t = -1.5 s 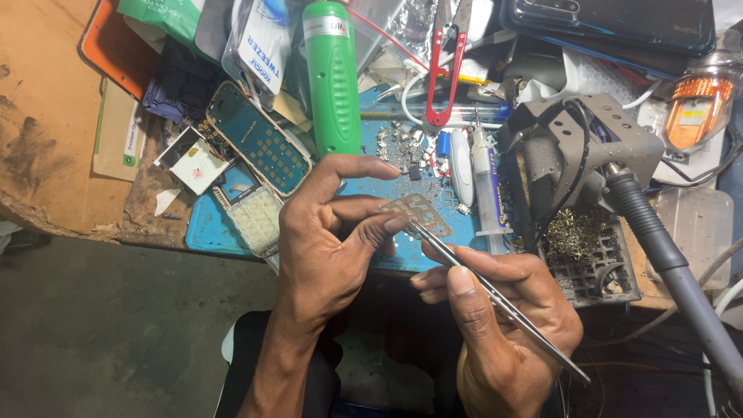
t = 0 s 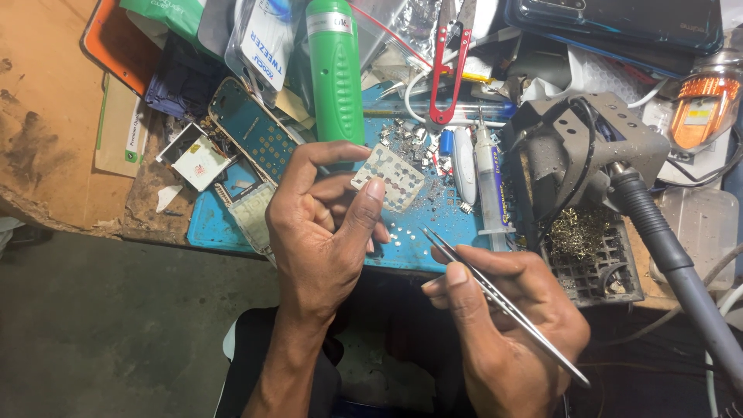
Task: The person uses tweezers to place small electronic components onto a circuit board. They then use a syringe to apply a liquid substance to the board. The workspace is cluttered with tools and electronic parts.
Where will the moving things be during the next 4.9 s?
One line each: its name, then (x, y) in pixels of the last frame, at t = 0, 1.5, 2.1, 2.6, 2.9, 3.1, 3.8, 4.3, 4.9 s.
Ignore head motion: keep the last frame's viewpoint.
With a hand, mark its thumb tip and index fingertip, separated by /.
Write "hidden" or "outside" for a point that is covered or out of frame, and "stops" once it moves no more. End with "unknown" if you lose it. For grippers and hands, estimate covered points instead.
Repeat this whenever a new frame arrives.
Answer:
small perforated white keypad sheet: (389, 178) (412, 199) (410, 203) (410, 206) (409, 208) (405, 208) (397, 212) stops
metal tweezers: (504, 303) (509, 301) (512, 298) (512, 294) (508, 293) (509, 294) (503, 291) stops
left hand: (380, 182)/(363, 153) (382, 192)/(390, 164) (408, 216)/(400, 171) (412, 213)/(398, 171) (417, 213)/(400, 174) (412, 212)/(391, 175) (407, 213)/(384, 171) stops
right hand: (456, 268)/(463, 257) (468, 265)/(476, 248) (475, 262)/(479, 244) (475, 263)/(476, 243) (472, 263)/(471, 245) (475, 263)/(474, 245) (467, 263)/(467, 245) stops

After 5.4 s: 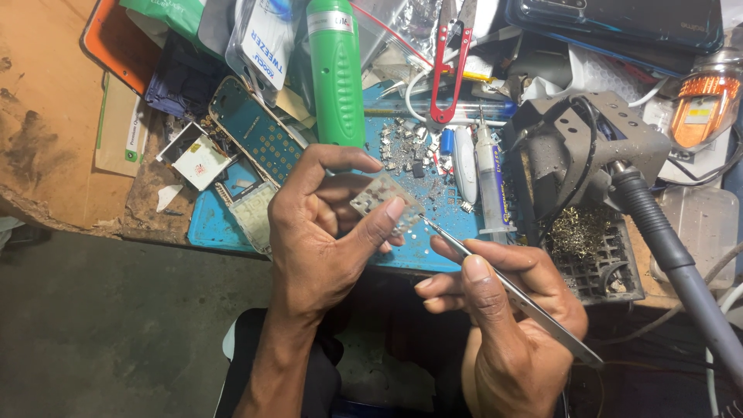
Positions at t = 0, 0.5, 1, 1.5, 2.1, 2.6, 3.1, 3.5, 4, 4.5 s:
small perforated white keypad sheet: (387, 203) (388, 196) (389, 199) (398, 197) (398, 204) (395, 195) (396, 195) (386, 188) (372, 211) (370, 238)
metal tweezers: (510, 291) (495, 303) (500, 307) (508, 310) (499, 299) (514, 312) (512, 310) (492, 313) (499, 329) (460, 319)
left hand: (400, 205)/(373, 162) (396, 198)/(372, 156) (398, 199)/(373, 156) (377, 182)/(373, 154) (366, 184)/(366, 145) (349, 173)/(360, 142) (359, 179)/(361, 142) (374, 183)/(358, 145) (353, 207)/(354, 183) (363, 243)/(360, 204)
right hand: (475, 262)/(471, 247) (447, 270)/(451, 253) (447, 274)/(452, 256) (459, 273)/(462, 252) (458, 264)/(462, 244) (471, 271)/(468, 262) (472, 268)/(474, 255) (450, 276)/(454, 259) (472, 307)/(472, 271) (453, 320)/(449, 276)

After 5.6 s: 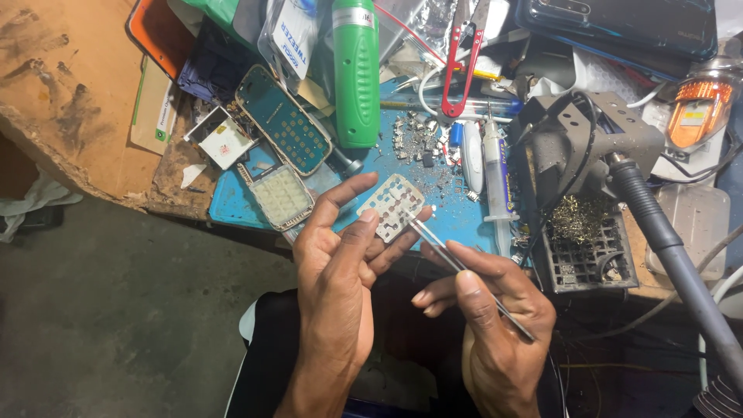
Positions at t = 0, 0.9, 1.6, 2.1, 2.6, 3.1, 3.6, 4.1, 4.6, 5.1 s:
small perforated white keypad sheet: (391, 207) (409, 213) (409, 214) (410, 216) (410, 215) (409, 215) (400, 212) (394, 212) stops
metal tweezers: (470, 278) (460, 271) (458, 273) (473, 267) (478, 263) (477, 261) (476, 267) (475, 272) stops
left hand: (368, 209)/(376, 180) (377, 218)/(407, 192) (374, 218)/(405, 192) (374, 218)/(406, 192) (376, 218)/(405, 193) (374, 219)/(404, 192) (365, 216)/(396, 188) (360, 216)/(390, 187) stops
right hand: (467, 279)/(454, 248) (467, 278)/(453, 246) (466, 278)/(449, 247) (479, 273)/(460, 242) (487, 272)/(467, 239) (492, 271)/(469, 238) (487, 277)/(465, 244) (484, 277)/(460, 246) (488, 278)/(466, 247) (482, 282)/(465, 248)

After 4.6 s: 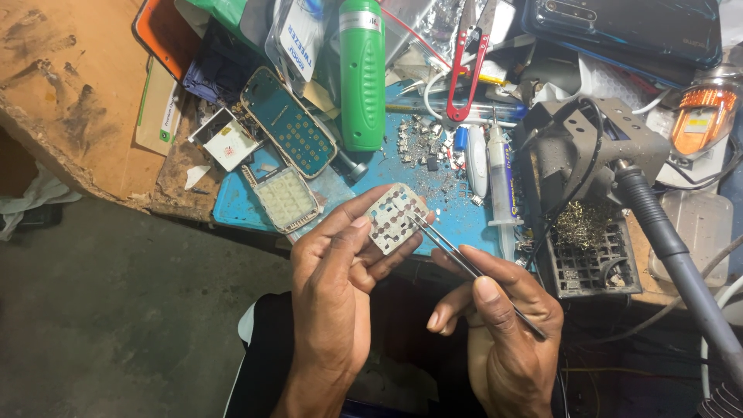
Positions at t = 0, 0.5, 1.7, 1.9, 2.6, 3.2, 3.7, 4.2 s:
small perforated white keypad sheet: (395, 217) (395, 216) (441, 274) (439, 273) (353, 234) (410, 260) (388, 255) (380, 196)
metal tweezers: (479, 276) (479, 282) (501, 295) (496, 297) (482, 330) (477, 305) (476, 313) (471, 325)
left hand: (360, 220)/(391, 192) (360, 219)/(391, 191) (376, 240)/(391, 229) (355, 247)/(373, 251) (342, 251)/(332, 238) (383, 272)/(379, 254) (379, 259)/(384, 249) (375, 205)/(378, 195)
right hand: (490, 284)/(468, 253) (485, 288)/(467, 254) (452, 290)/(479, 267) (452, 288)/(472, 267) (467, 295)/(453, 276) (432, 291)/(444, 264) (445, 288)/(435, 263) (439, 298)/(434, 272)

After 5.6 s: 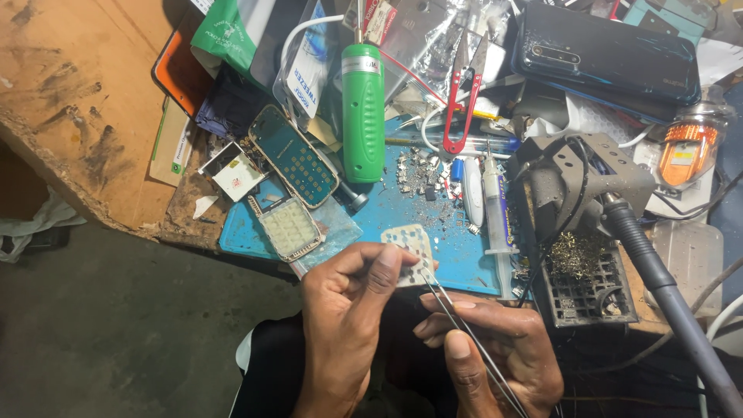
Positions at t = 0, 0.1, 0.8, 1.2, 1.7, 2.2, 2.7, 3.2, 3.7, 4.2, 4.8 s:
small perforated white keypad sheet: (407, 254) (414, 257) (423, 271) (362, 249) (364, 253) (371, 257) (360, 260) (364, 262) (364, 265) (363, 264) (361, 206)
metal tweezers: (476, 347) (474, 346) (496, 339) (501, 346) (544, 354) (467, 194) (405, 142) (399, 159) stops
syringe with purple label: (495, 212) (495, 212) (495, 212) (495, 212) (495, 212) (495, 212) (495, 212) (495, 212) (495, 212) (487, 217) (460, 235)
left hand: (396, 252)/(414, 261) (406, 261)/(419, 263) (412, 268)/(394, 229) (335, 246)/(350, 222) (317, 241)/(357, 225) (343, 251)/(365, 226) (337, 255)/(348, 227) (342, 261)/(351, 232) (343, 259)/(350, 229) (347, 261)/(346, 221) (348, 203)/(348, 167)
right hand: (457, 330)/(464, 309) (455, 330)/(462, 308) (459, 322)/(463, 301) (465, 314)/(464, 281) (467, 325)/(451, 310) (423, 260)/(452, 194) (393, 173)/(414, 151) (404, 171)/(415, 144) (467, 279)/(493, 226) (470, 269)/(476, 231) (461, 277)/(455, 254)

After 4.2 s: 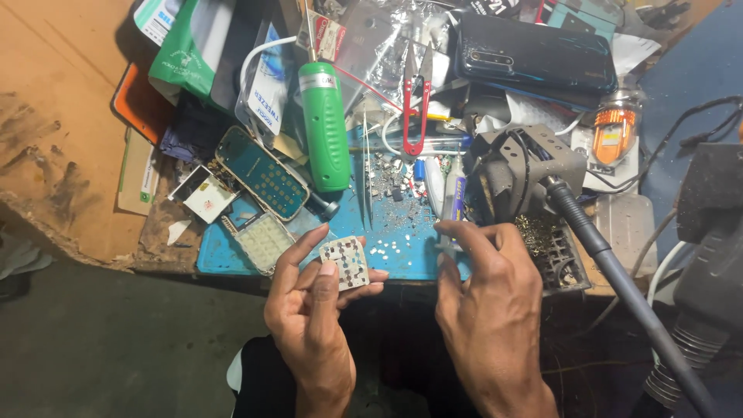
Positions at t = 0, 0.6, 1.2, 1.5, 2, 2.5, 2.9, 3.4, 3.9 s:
small perforated white keypad sheet: (345, 264) (337, 209) (336, 196) (347, 221) (379, 205) (377, 204) (378, 206) (366, 197) (353, 188)
syringe with purple label: (453, 209) (432, 225) (393, 202) (382, 207) (369, 225) (365, 231) (365, 235) (374, 243) (426, 240)
left hand: (329, 262)/(325, 226) (325, 208)/(321, 175) (322, 197)/(326, 171) (331, 207)/(352, 197) (340, 204)/(361, 215) (340, 204)/(357, 210) (340, 208)/(362, 217) (344, 205)/(365, 213) (349, 195)/(342, 162)
right hand: (442, 257)/(443, 221) (434, 264)/(426, 243) (398, 237)/(385, 199) (395, 257)/(377, 225) (363, 310)/(365, 247) (347, 333)/(359, 230) (337, 347)/(360, 243) (390, 309)/(372, 286) (497, 304)/(427, 271)

